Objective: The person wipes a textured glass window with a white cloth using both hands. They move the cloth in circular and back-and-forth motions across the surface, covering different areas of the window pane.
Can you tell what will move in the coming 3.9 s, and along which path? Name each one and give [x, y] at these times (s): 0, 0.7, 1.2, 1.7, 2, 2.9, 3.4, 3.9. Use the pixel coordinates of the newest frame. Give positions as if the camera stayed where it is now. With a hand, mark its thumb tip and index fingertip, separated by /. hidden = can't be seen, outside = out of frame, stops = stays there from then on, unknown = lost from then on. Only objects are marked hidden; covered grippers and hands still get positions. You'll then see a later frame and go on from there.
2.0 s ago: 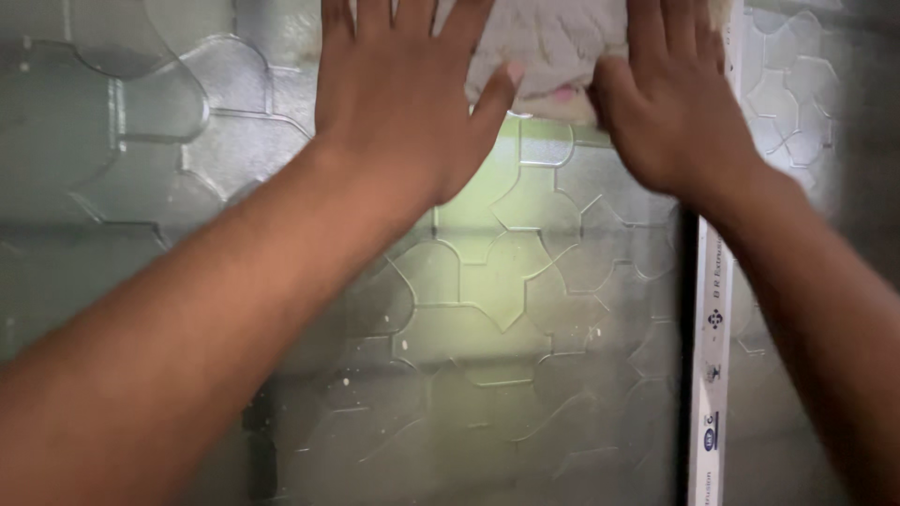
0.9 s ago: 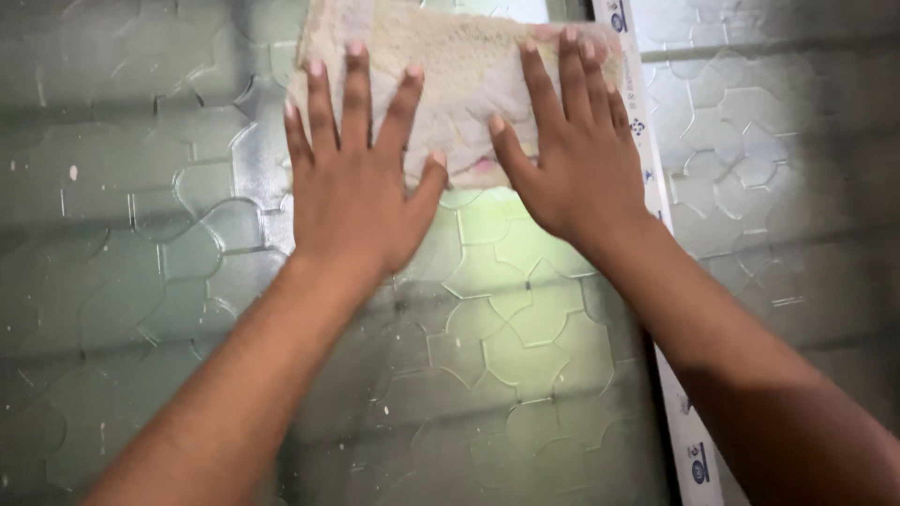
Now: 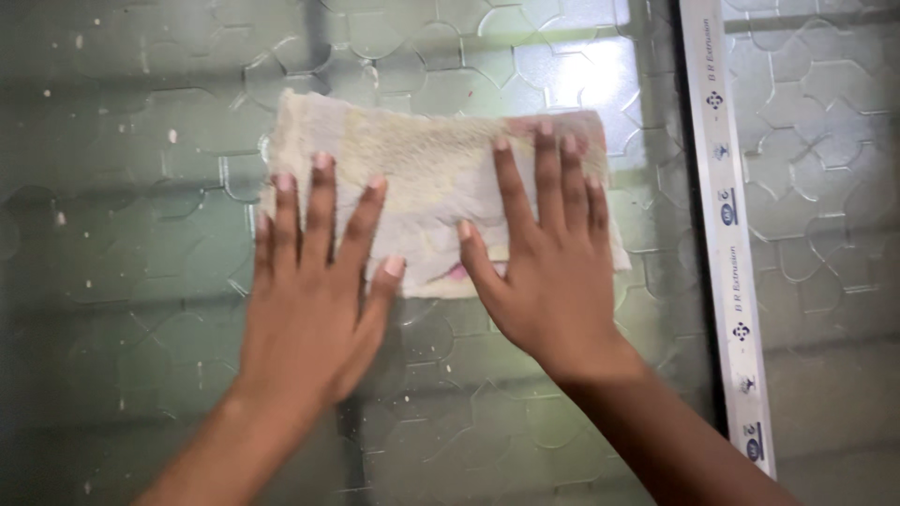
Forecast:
white cleaning cloth: [439, 201] [471, 195] [492, 223] [495, 227] [498, 209] [496, 291] [473, 314] [469, 293]
left hand: [397, 262]/[374, 177] [448, 255]/[429, 170] [458, 284]/[446, 202] [462, 281]/[445, 201] [476, 267]/[455, 191] [475, 348]/[460, 273] [450, 376]/[427, 302] [448, 352]/[426, 285]
right hand: [469, 230]/[508, 140] [522, 224]/[559, 138] [531, 257]/[574, 177] [529, 256]/[571, 171] [539, 240]/[576, 158] [534, 333]/[574, 258] [510, 353]/[546, 273] [532, 326]/[544, 256]

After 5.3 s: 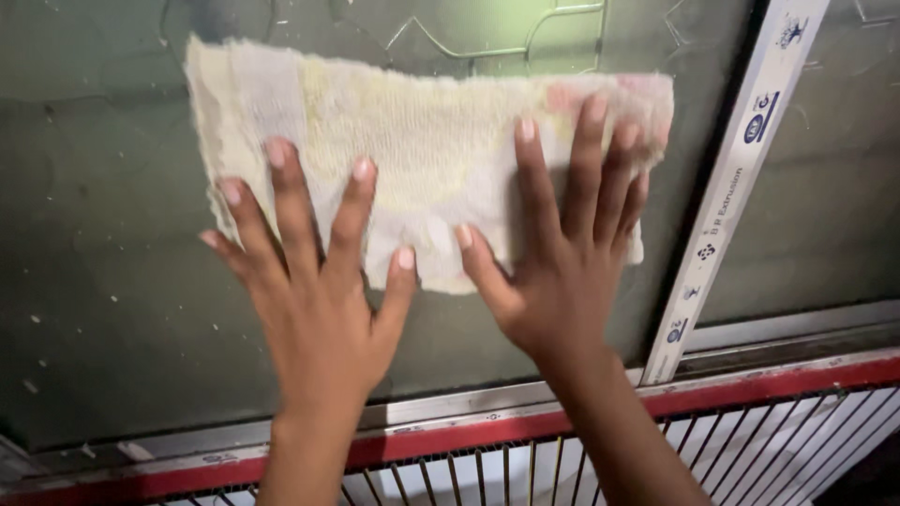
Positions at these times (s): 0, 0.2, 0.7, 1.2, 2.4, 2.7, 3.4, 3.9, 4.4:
white cleaning cloth: [433, 171] [440, 133] [483, 222] [393, 330] [480, 328] [490, 311] [502, 300] [507, 299] [514, 304]
left hand: [401, 249]/[363, 170] [413, 202]/[376, 120] [463, 294]/[426, 213] [383, 400]/[305, 328] [495, 379]/[395, 319] [497, 358]/[416, 292] [494, 327]/[446, 266] [477, 319]/[441, 265] [484, 318]/[448, 266]
right hand: [465, 223]/[528, 129] [483, 184]/[546, 94] [527, 261]/[582, 173] [443, 371]/[490, 273] [508, 357]/[572, 286] [514, 328]/[603, 246] [544, 302]/[606, 234] [567, 289]/[600, 239] [581, 283]/[615, 227]

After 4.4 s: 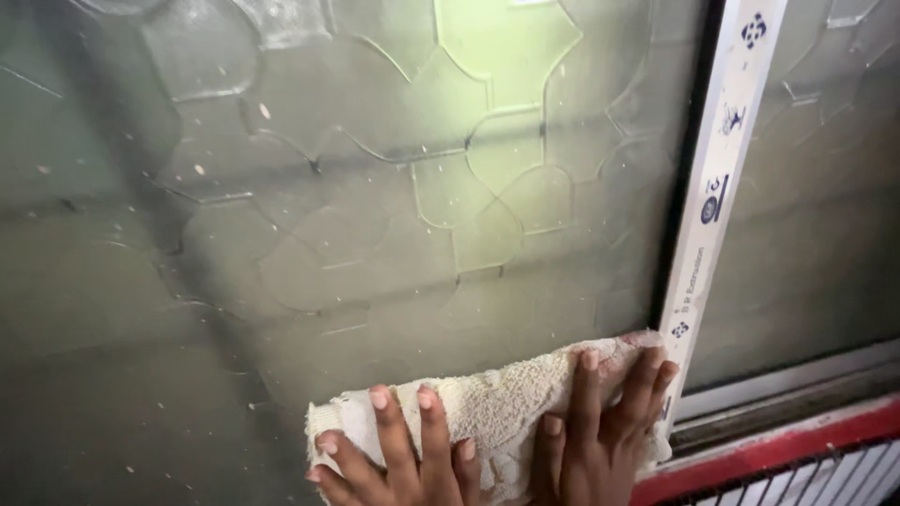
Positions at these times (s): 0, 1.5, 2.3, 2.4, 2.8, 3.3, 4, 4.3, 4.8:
white cleaning cloth: [492, 433] [484, 309] [488, 114] [491, 93] [501, 13] outside outside outside outside
left hand: [463, 439]/[425, 388] [464, 322]/[440, 238] [516, 187]/[420, 7] [519, 175]/outside [523, 83]/outside [502, 18]/outside outside outside unknown
right hand: [559, 410]/[590, 355] [559, 258]/[602, 176] [569, 63]/outside [571, 46]/outside outside outside outside outside unknown

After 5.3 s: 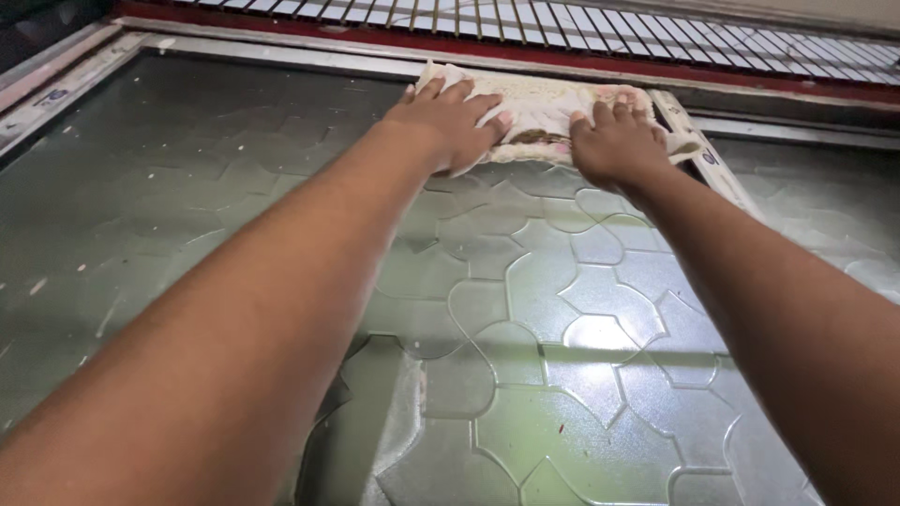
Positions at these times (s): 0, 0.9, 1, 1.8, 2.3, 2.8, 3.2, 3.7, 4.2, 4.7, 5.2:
white cleaning cloth: [534, 118] [514, 124] [513, 131] [515, 167] [529, 164] [549, 148] [559, 143] [576, 158] [569, 181] [562, 157] [559, 172]
left hand: [507, 120]/[498, 92] [477, 139]/[479, 110] [478, 137]/[474, 107] [483, 179]/[478, 142] [492, 181]/[489, 138] [504, 158]/[504, 112] [508, 162]/[506, 111] [519, 177]/[508, 117] [521, 237]/[500, 145] [522, 234]/[490, 151] [521, 247]/[490, 166]
right hand: [576, 121]/[599, 101] [553, 134]/[576, 114] [555, 135]/[577, 114] [556, 181]/[578, 151] [567, 181]/[576, 144] [589, 171]/[600, 132] [601, 168]/[613, 127] [618, 164]/[626, 152] [606, 183]/[627, 145] [680, 216]/[657, 136] [682, 165]/[697, 213]

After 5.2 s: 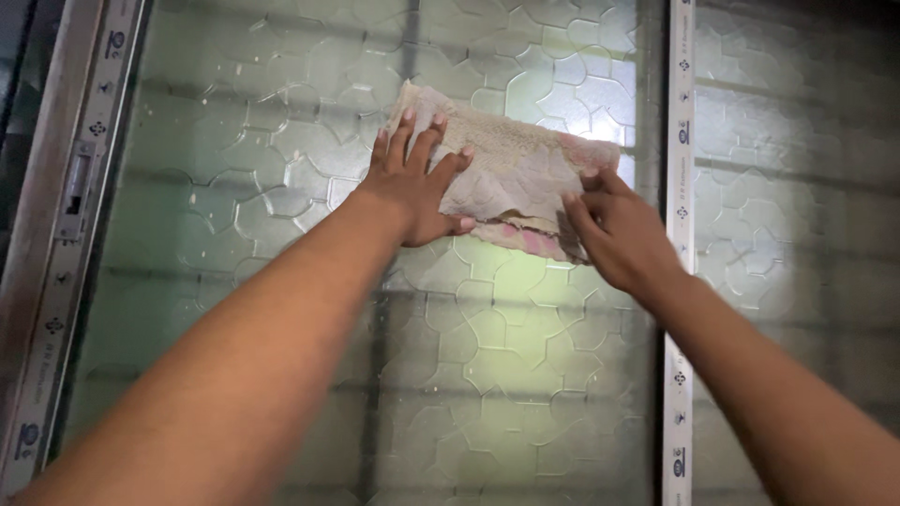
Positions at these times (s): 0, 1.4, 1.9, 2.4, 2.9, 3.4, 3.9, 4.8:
white cleaning cloth: [503, 177] hidden hidden [489, 278] [493, 247] [500, 257] [513, 254] [530, 276]

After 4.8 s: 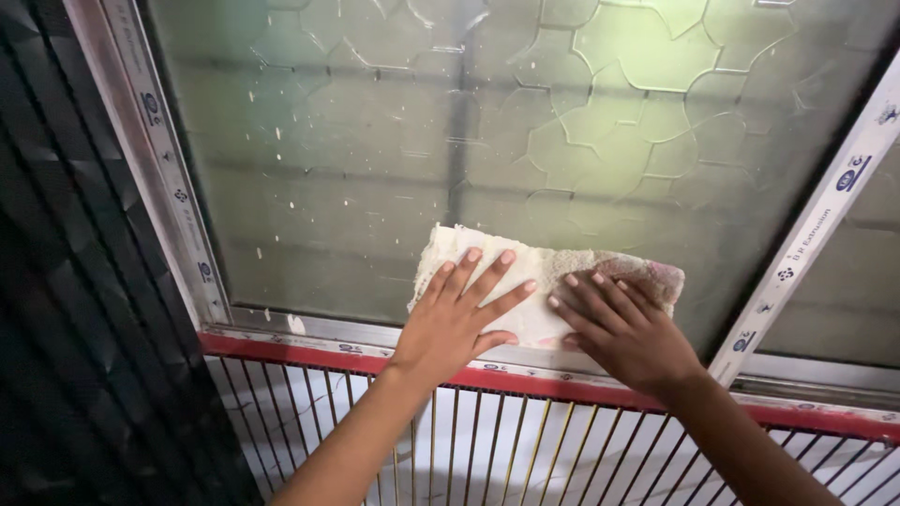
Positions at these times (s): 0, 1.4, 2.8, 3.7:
white cleaning cloth: [546, 292] [530, 270] [510, 175] [524, 70]
left hand: [516, 341]/[533, 282] [497, 315]/[510, 245] [491, 219]/[504, 149] [510, 116]/[513, 36]
right hand: [569, 348]/[555, 299] [545, 307]/[526, 268] [535, 213]/[526, 165] [554, 104]/[542, 49]

